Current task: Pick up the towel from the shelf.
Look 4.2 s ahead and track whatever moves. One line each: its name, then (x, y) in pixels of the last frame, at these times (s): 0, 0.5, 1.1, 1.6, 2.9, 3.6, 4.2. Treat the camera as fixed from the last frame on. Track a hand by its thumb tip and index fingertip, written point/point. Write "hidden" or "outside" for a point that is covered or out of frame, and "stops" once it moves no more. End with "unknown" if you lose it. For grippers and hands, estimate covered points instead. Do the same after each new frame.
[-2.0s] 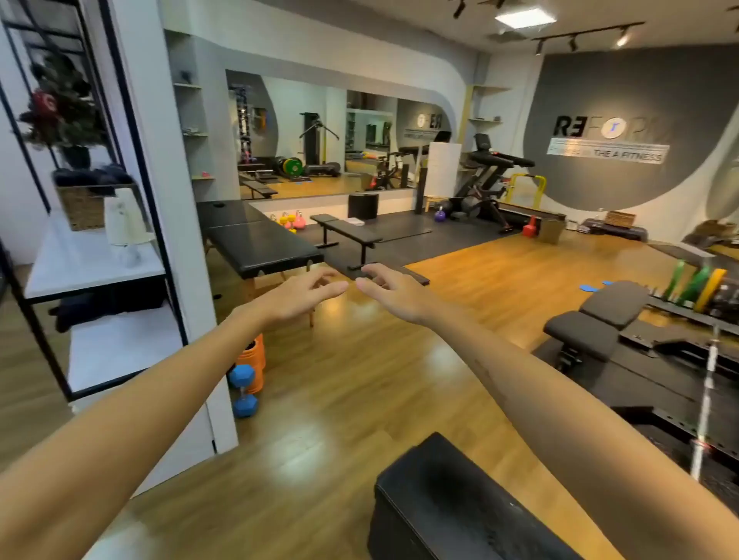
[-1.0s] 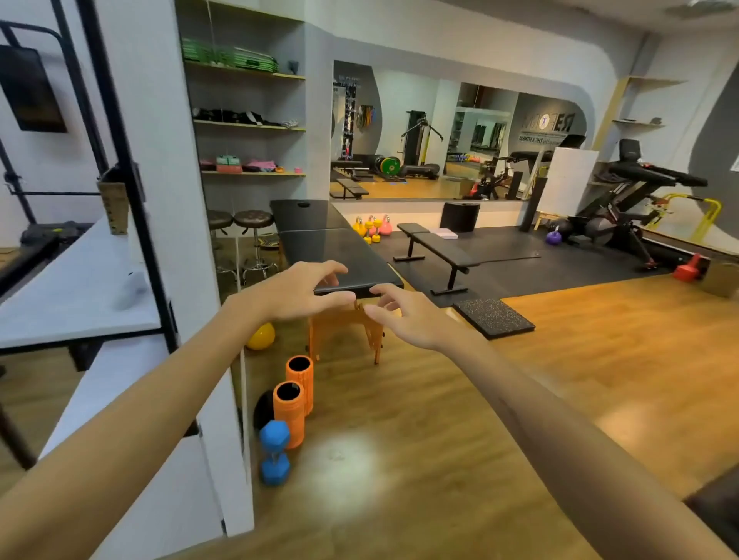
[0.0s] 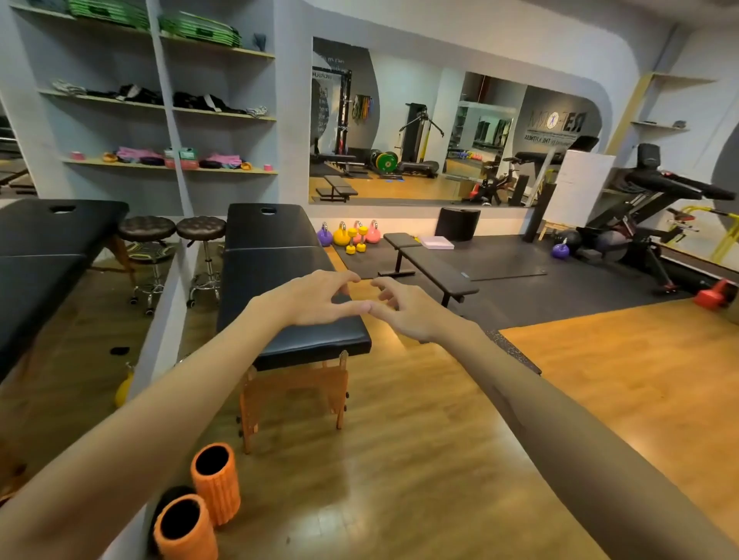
left hand: (372, 306)/(364, 276) (390, 232)/(382, 222) (399, 205)/(392, 197) (381, 184)/(373, 177) (326, 146)/(318, 140) (303, 119)/(294, 111) (280, 115)/(272, 105)
right hand: (362, 302)/(370, 279) (388, 233)/(391, 223) (397, 201)/(396, 196) (379, 183)/(376, 178) (325, 145)/(322, 141) (299, 118)/(295, 111) (278, 115)/(274, 107)

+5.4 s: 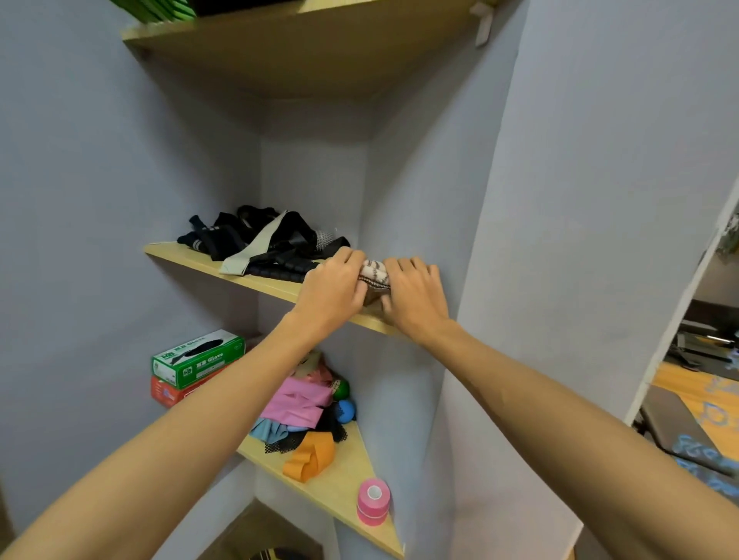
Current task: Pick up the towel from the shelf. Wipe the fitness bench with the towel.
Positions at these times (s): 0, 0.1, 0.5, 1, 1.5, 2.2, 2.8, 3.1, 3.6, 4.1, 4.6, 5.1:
beige diamond-patterned towel: (373, 276) (374, 277) (396, 299) (590, 558) hidden hidden hidden hidden hidden hidden hidden hidden
left hand: (359, 280)/(359, 263) (358, 292)/(356, 261) (368, 290)/(369, 266) (541, 555)/(521, 477) unknown
right hand: (390, 296)/(391, 279) (395, 300)/(395, 284) (392, 321)/(402, 275) outside unknown

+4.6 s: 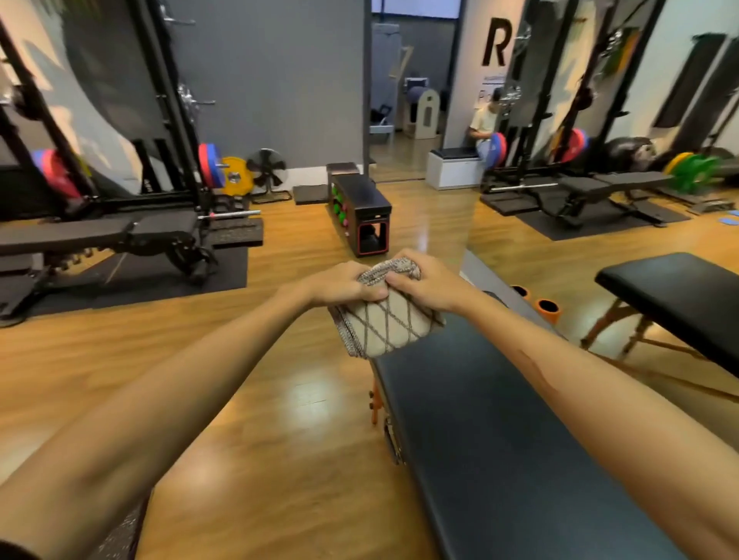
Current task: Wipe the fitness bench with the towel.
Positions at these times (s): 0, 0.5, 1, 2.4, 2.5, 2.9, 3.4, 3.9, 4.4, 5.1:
beige diamond-patterned towel: (385, 309) (326, 234) (299, 173) (346, 130) (350, 130) (359, 128) (368, 122) (384, 122) (383, 115) (376, 110)
left hand: (390, 291)/(386, 293) (329, 215)/(328, 220) (295, 160)/(292, 164) (335, 116)/(338, 127) (339, 115)/(342, 126) (349, 114)/(351, 123) (362, 109)/(363, 118) (379, 113)/(376, 120) (379, 109)/(377, 114) (371, 106)/(372, 107)
right hand: (385, 275)/(391, 275) (322, 201)/(332, 206) (301, 147)/(308, 158) (352, 113)/(352, 126) (355, 113)/(355, 125) (360, 113)/(363, 126) (372, 114)/(373, 121) (386, 113)/(387, 117) (385, 112)/(383, 116) (374, 104)/(370, 109)

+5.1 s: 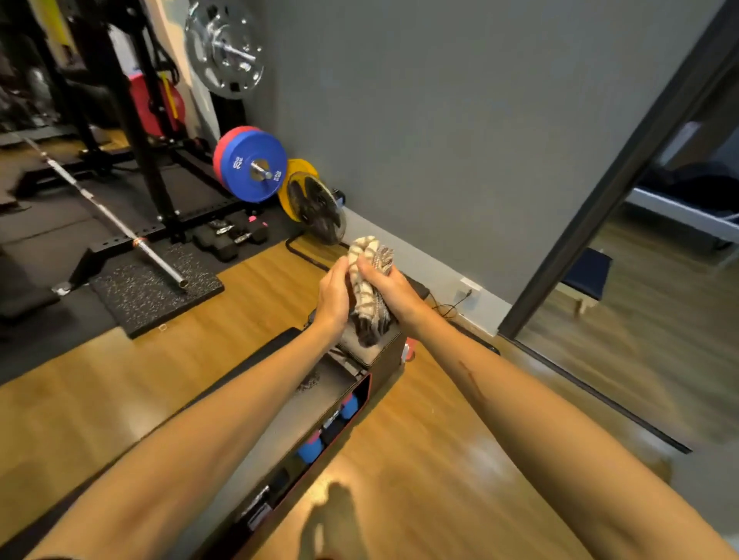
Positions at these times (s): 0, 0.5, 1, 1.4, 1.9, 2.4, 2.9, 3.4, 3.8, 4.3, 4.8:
beige diamond-patterned towel: (368, 289) (376, 265) (372, 233) (383, 231) (385, 256) (366, 312) (380, 311) (377, 312) (353, 296) (385, 326) (346, 301)
left hand: (347, 259)/(366, 262) (356, 241)/(365, 248) (342, 215)/(353, 227) (360, 226)/(369, 236) (377, 267)/(370, 271) (363, 319)/(354, 322) (359, 340)/(352, 345) (362, 344)/(354, 348) stops
right hand: (349, 261)/(354, 263) (365, 257)/(366, 250) (365, 234)/(360, 223) (382, 234)/(368, 217) (399, 258)/(373, 246) (378, 312)/(362, 307) (388, 311)/(373, 308) (377, 327)/(361, 312) (351, 311)/(339, 296) (389, 339)/(370, 329) (345, 317)/(333, 301)

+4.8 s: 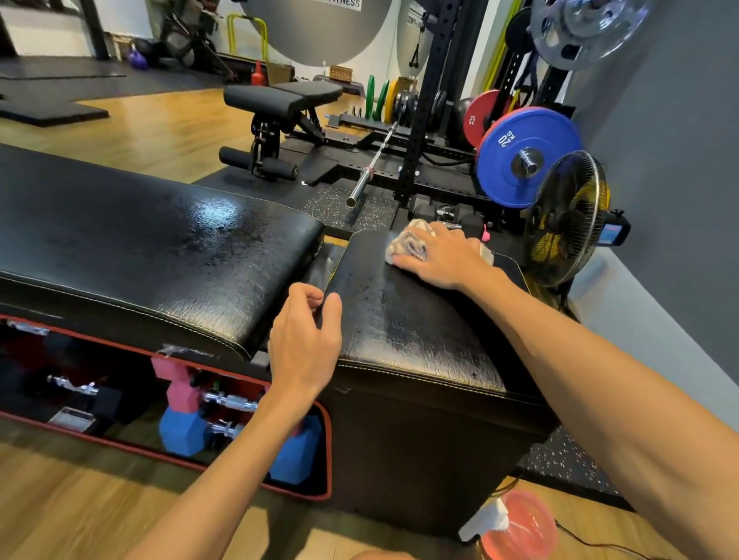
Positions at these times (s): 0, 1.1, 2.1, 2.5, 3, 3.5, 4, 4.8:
beige diamond-patterned towel: (427, 244) (381, 262) (358, 280) (386, 310) (502, 323) (485, 264) (407, 238) (427, 319)
left hand: (333, 294)/(323, 299) (312, 295)/(317, 289) (303, 292)/(289, 270) (304, 291)/(301, 277) (334, 290)/(322, 281) (333, 291)/(326, 286) (322, 291)/(324, 293) (302, 293)/(309, 283)
right hand: (392, 258)/(409, 231) (347, 279)/(358, 247) (309, 305)/(317, 278) (348, 332)/(353, 292) (480, 342)/(481, 300) (455, 275)/(468, 251) (372, 251)/(379, 233) (398, 342)/(397, 307)

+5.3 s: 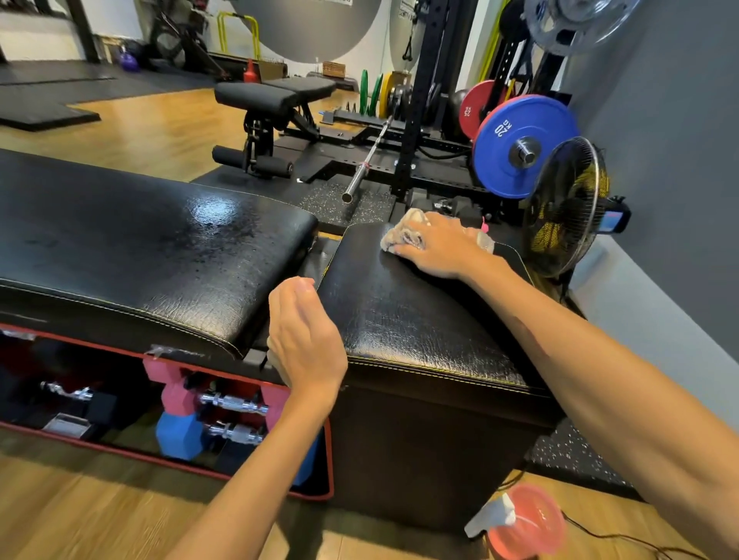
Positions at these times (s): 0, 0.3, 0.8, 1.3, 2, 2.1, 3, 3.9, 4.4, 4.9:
beige diamond-patterned towel: (425, 234) (412, 284) (391, 251) (373, 229) (372, 301) (371, 299) (367, 233) (409, 237) (435, 248) (464, 324)
left hand: (297, 290)/(314, 290) (301, 287)/(314, 287) (299, 287)/(314, 289) (300, 285)/(308, 285) (299, 291)/(286, 272) (297, 292)/(286, 272) (284, 293)/(287, 277) (295, 286)/(311, 275) (297, 286)/(312, 277) (297, 287)/(313, 281)
right hand: (392, 247)/(408, 224) (382, 306)/(374, 275) (360, 268)/(367, 239) (344, 247)/(359, 220) (326, 330)/(315, 291) (325, 329)/(315, 289) (331, 253)/(348, 239) (370, 249)/(389, 241) (407, 261)/(412, 241) (439, 356)/(427, 315)

